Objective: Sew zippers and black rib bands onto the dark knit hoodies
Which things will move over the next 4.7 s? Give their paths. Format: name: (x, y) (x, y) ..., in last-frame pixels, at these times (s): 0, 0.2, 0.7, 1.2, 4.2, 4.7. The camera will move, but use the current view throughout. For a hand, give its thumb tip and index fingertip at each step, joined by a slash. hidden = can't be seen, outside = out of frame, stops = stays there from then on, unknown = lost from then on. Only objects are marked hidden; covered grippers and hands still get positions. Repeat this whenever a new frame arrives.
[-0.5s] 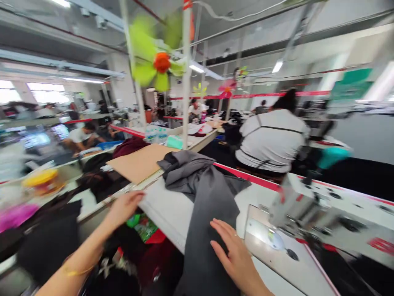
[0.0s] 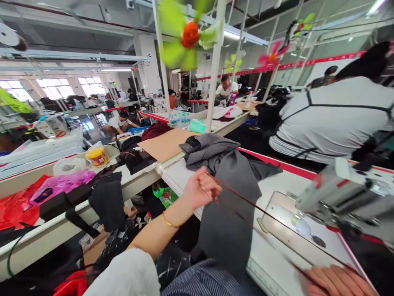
loose brown fabric strip: (262, 210) (262, 223) (244, 231) (252, 236) (212, 219) (212, 219)
left hand: (206, 169)/(199, 183) (205, 173)/(207, 177) (245, 207)/(250, 203) (242, 211)/(251, 218) unknown
right hand: (322, 252)/(343, 291) (343, 278)/outside (270, 262)/(267, 253) (275, 261)/(263, 254) (230, 208)/(232, 217) (231, 213)/(233, 219)

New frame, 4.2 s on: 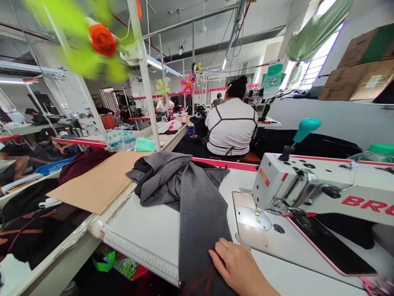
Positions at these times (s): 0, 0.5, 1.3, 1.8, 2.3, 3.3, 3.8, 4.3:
tied bundle of black rib bands: (22, 237) (22, 237) (219, 235) (225, 238) (256, 251) (223, 231) (233, 226) (252, 261)
right hand: (213, 248)/(219, 260) (216, 253)/(220, 261) outside/(292, 259) outside/(293, 284) outside (306, 272)/(294, 242) (313, 269)/(302, 248) outside/(371, 295)

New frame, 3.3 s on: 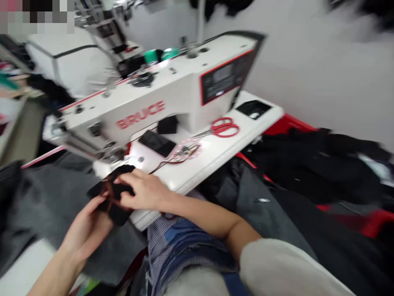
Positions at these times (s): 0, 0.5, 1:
tied bundle of black rib bands: (115, 196) (120, 185) (134, 197)
right hand: (126, 194)/(119, 180) (138, 182)/(141, 168) (150, 186)/(151, 174)

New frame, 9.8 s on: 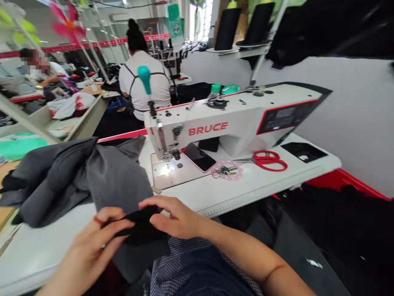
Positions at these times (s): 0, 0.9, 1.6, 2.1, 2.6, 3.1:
black rib band: (140, 224) (185, 221) (178, 258) outside outside outside
black rib band: (143, 216) (229, 167) stops
left hand: (131, 230)/(144, 220) (174, 215)/(168, 207) (178, 255)/(181, 242) (176, 274)/(180, 266) (182, 281)/(181, 283) (151, 289)/(146, 269)
right hand: (150, 218)/(140, 205) (191, 217)/(184, 211) (196, 251)/(188, 241) (182, 286)/(177, 290) (178, 285)/(179, 287) (187, 279)/(181, 289)

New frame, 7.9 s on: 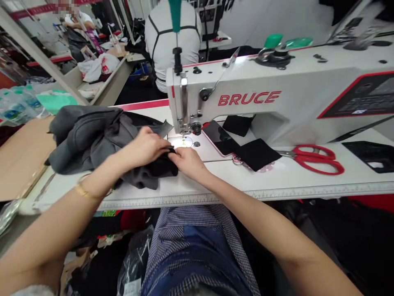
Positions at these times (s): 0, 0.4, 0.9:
dark grey knit hoodie: (105, 144) (116, 137) (130, 128)
black rib band: (165, 163) (182, 164) (179, 159)
left hand: (171, 149)/(169, 155) (184, 149)/(185, 151) (179, 149)/(182, 151)
right hand: (168, 154)/(171, 160) (190, 156)/(186, 155) (190, 160)/(190, 160)

